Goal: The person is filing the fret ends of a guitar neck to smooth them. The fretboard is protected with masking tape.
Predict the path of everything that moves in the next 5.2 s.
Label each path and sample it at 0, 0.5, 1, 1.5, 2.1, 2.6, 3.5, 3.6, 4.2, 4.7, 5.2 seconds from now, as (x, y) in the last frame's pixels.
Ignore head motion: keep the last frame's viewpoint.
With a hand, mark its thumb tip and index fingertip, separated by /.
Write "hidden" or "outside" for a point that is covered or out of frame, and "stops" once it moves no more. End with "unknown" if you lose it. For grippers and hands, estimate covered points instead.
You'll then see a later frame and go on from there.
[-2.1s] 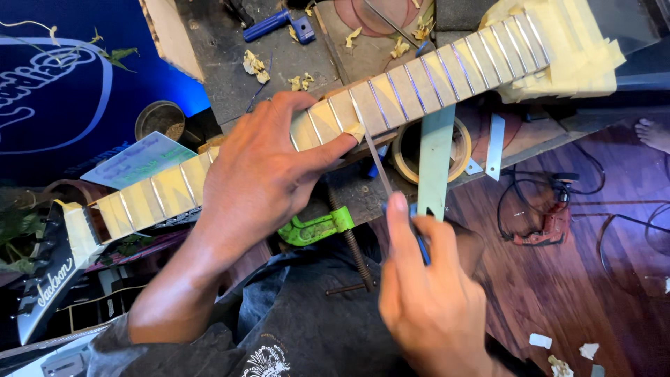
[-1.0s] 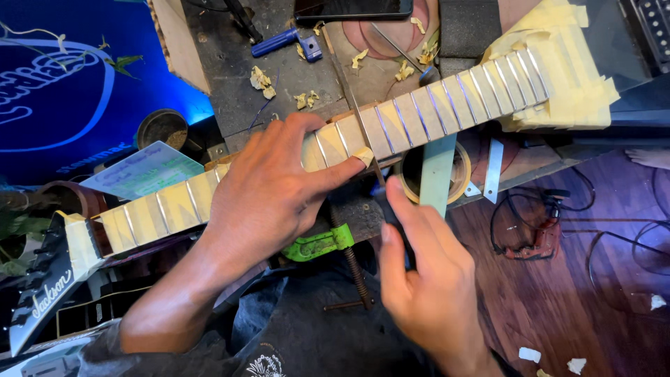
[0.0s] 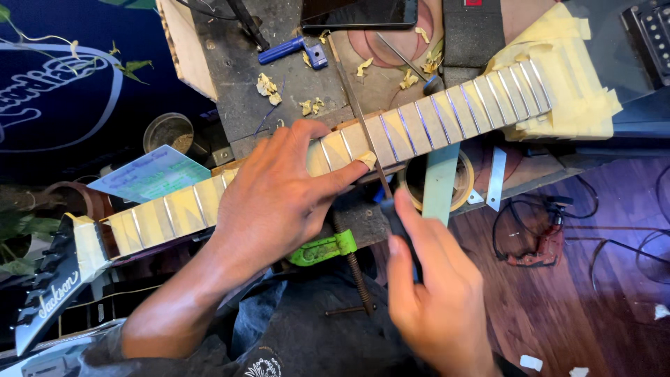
metal file with black and blue handle: (384, 188) (392, 210) (399, 217) (394, 212) (399, 222) (404, 241) (400, 229) (401, 239) (384, 184) (411, 196) (402, 243)
left hand: (336, 185)/(368, 164) (337, 183)/(365, 164) (337, 186)/(365, 160) (335, 185)/(366, 169) (334, 185)/(369, 170) (336, 184)/(366, 176) (334, 185)/(363, 176) (332, 185)/(363, 176) (338, 184)/(363, 176) (338, 185)/(359, 179) (332, 188)/(364, 175)
right hand: (401, 242)/(404, 195) (407, 256)/(407, 210) (417, 267)/(415, 220) (411, 262)/(411, 216) (415, 271)/(417, 224) (422, 288)/(422, 240) (421, 277)/(419, 230) (422, 283)/(417, 238) (404, 236)/(400, 192) (423, 248)/(423, 201) (414, 292)/(407, 258)

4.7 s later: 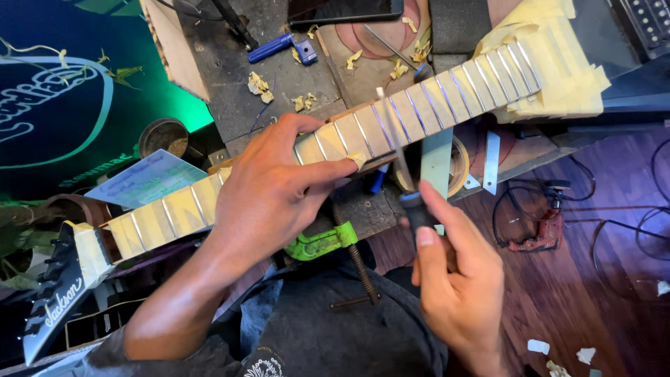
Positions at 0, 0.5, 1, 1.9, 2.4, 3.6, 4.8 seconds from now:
metal file with black and blue handle: (407, 182) (402, 230) (404, 235) (462, 287) (455, 335) (422, 351) outside
left hand: (335, 176)/(355, 169) (330, 180)/(360, 164) (325, 177)/(365, 156) outside (370, 341)/(392, 349) (421, 376)/(440, 307) (397, 244)/(395, 248)
right hand: (423, 233)/(419, 186) (417, 277)/(407, 244) (414, 282)/(405, 240) (436, 336)/(456, 285) outside/(432, 323) outside outside

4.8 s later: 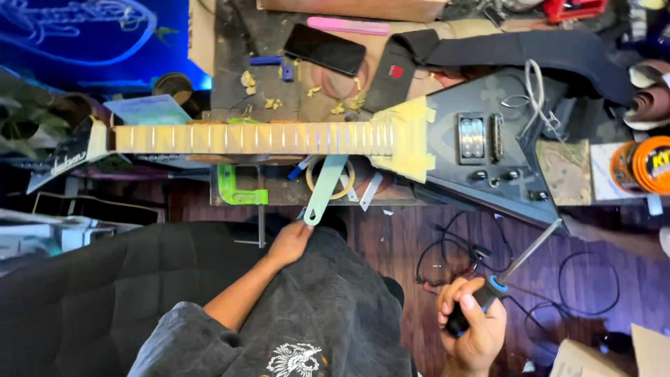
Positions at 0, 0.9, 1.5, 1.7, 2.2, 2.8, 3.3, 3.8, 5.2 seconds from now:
metal file with black and blue handle: (508, 273) (528, 176) (596, 159) (602, 147) (553, 173) (422, 227) (396, 217) (362, 199) (376, 229)
dark padded office chair: (136, 288) (151, 305) (197, 322) (202, 325) (178, 353) (188, 301) (229, 281) (242, 269) hidden
left hand: (312, 231)/(310, 234) (299, 281)/(300, 267) (336, 285)/(336, 231) (337, 265)/(318, 222) (292, 248)/(278, 220) (266, 244)/(262, 224) (260, 245)/(252, 212) (257, 251)/(248, 229) (205, 228)/(201, 228)
right hand: (464, 296)/(456, 301) (498, 217)/(493, 220) (559, 205)/(554, 209) (566, 194)/(560, 199) (514, 208)/(511, 211) (389, 245)/(388, 242) (366, 235)/(364, 233) (333, 211)/(337, 209) (353, 247)/(373, 224)

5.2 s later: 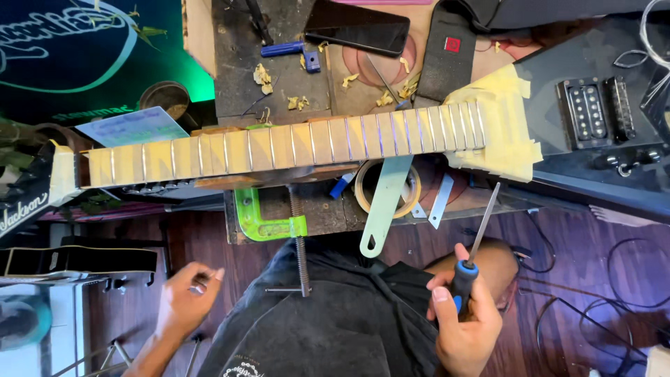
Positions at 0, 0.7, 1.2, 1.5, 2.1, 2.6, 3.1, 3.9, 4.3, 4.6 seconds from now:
metal file with black and blue handle: (471, 257) (447, 251) (409, 239) (430, 230) (414, 213) (405, 211) (399, 152) (402, 169) (404, 183) (399, 162)
left hand: (223, 274)/(217, 275) (345, 169)/(322, 137) (314, 181)/(328, 126) (316, 183)/(326, 120) (349, 191)/(383, 149) (352, 184)/(386, 154) stops
right hand: (443, 286)/(462, 249) (426, 290)/(458, 248) (403, 285)/(424, 239) (426, 278)/(442, 238) (426, 260)/(430, 220) (408, 251)/(417, 214) (402, 202)/(411, 160) (406, 216)/(415, 175) (414, 227)/(421, 187) (412, 213)/(415, 177)

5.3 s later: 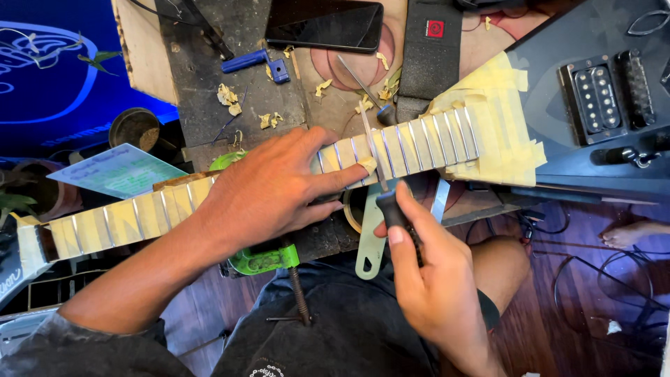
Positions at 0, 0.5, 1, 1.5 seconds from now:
metal file with black and blue handle: (382, 182) (385, 206) (396, 242) (382, 181)
right hand: (397, 244)/(401, 197) (399, 256)/(402, 209) (408, 283)/(410, 241) (401, 239)/(403, 192)

